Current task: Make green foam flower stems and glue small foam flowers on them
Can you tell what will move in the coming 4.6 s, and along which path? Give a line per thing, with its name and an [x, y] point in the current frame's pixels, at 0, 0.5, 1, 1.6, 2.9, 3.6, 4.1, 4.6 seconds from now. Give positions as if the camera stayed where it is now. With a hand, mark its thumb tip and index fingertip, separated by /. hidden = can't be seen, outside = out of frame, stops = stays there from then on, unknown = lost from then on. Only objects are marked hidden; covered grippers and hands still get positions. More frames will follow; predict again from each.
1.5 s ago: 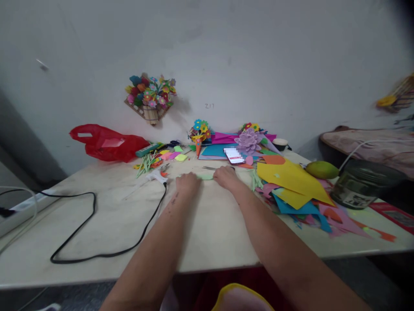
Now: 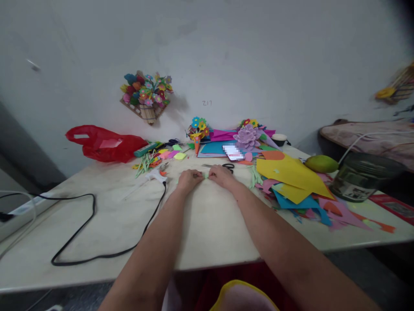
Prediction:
black-handled scissors: [223, 166] [223, 166] [223, 166] [223, 166] [223, 166] [234, 164] [233, 169] [233, 169]
right hand: [210, 177]/[210, 178] [209, 177]/[210, 179] [208, 176]/[210, 178] [227, 158]/[237, 153] [215, 159]/[215, 154] [226, 166]/[226, 167] [207, 179]/[209, 179] [205, 178]/[207, 179]

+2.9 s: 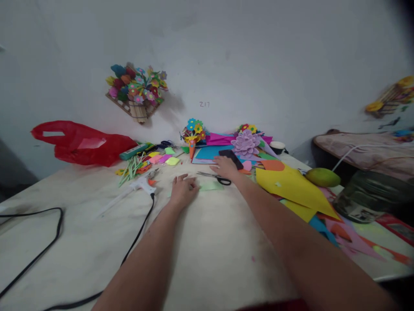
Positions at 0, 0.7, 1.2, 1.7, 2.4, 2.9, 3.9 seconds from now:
light green foam strip: [206, 187] [205, 188] [198, 190] stops
black-handled scissors: [217, 178] [235, 178] [236, 187] stops
left hand: [199, 188]/[197, 189] [194, 188]/[194, 190] [193, 189]/[192, 190] [195, 189]/[193, 189] [197, 189]/[193, 190] [197, 187]/[193, 189] [196, 188]/[183, 181]
right hand: [211, 167]/[212, 162] [224, 176]/[224, 177] [202, 191]/[204, 191] [200, 190]/[202, 190] stops

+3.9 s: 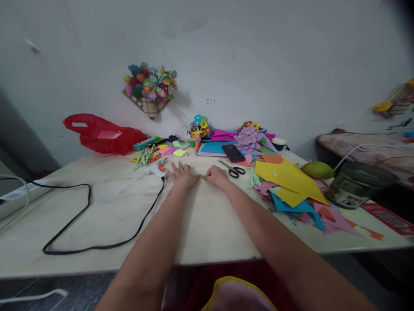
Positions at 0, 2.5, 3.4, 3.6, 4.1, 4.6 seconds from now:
light green foam strip: [202, 176] [209, 174] stops
left hand: [200, 175]/[189, 169] [204, 173]/[199, 165] [208, 173]/[204, 166] [210, 174]/[204, 166] stops
right hand: [202, 176]/[207, 179] [213, 177]/[218, 179] [214, 178]/[220, 179] [215, 178]/[219, 175] [217, 179]/[217, 164] [212, 165]/[207, 163]

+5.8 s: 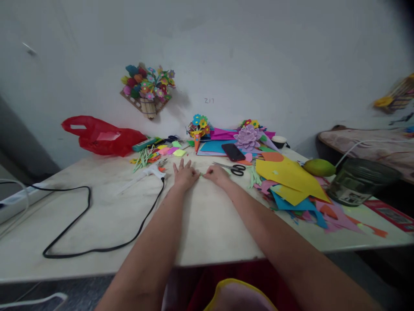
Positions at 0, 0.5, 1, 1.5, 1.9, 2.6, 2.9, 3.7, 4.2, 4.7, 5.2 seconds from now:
light green foam strip: [202, 175] [201, 174] [199, 175] [195, 177] [194, 177] stops
left hand: [200, 174]/[196, 176] [199, 174]/[195, 176] [199, 173]/[194, 177] [192, 172]/[188, 176] [189, 176]/[186, 178] [189, 176]/[183, 176] [188, 173]/[181, 169] [183, 171]/[178, 162] [187, 178]/[182, 177] [185, 176]/[180, 178] [185, 176]/[179, 172]
right hand: [204, 175]/[207, 175] [204, 176]/[208, 177] [201, 176]/[209, 175] [198, 176]/[209, 173] [197, 176]/[211, 170] [196, 176]/[210, 170] stops

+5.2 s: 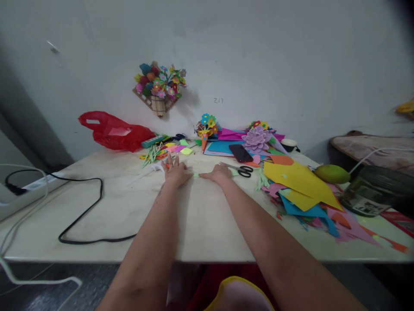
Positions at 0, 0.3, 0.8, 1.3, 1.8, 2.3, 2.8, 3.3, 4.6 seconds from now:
light green foam strip: [197, 175] [199, 176] [198, 174] [197, 175] [203, 175] [208, 175] [214, 175] [214, 173] [211, 171]
left hand: [192, 174]/[185, 170] [198, 173]/[191, 166] [196, 174]/[190, 166] [188, 173]/[186, 165] [206, 166]/[206, 160] unknown
right hand: [200, 175]/[216, 168] [202, 175]/[216, 168] [201, 174]/[216, 168] [201, 174]/[215, 168] [203, 172]/[208, 170] [222, 172]/[220, 172] [223, 174]/[224, 165] [223, 169]/[221, 164] [218, 172]/[218, 174]

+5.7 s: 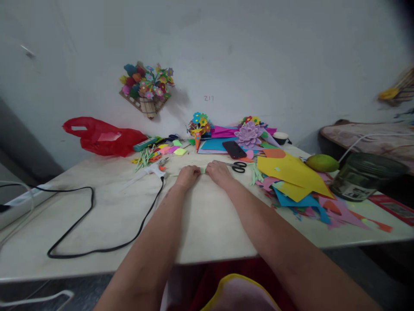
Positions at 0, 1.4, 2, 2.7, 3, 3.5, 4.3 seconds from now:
left hand: [198, 173]/[201, 173] [199, 174]/[198, 175] [199, 174]/[196, 176] [199, 173]/[195, 175] stops

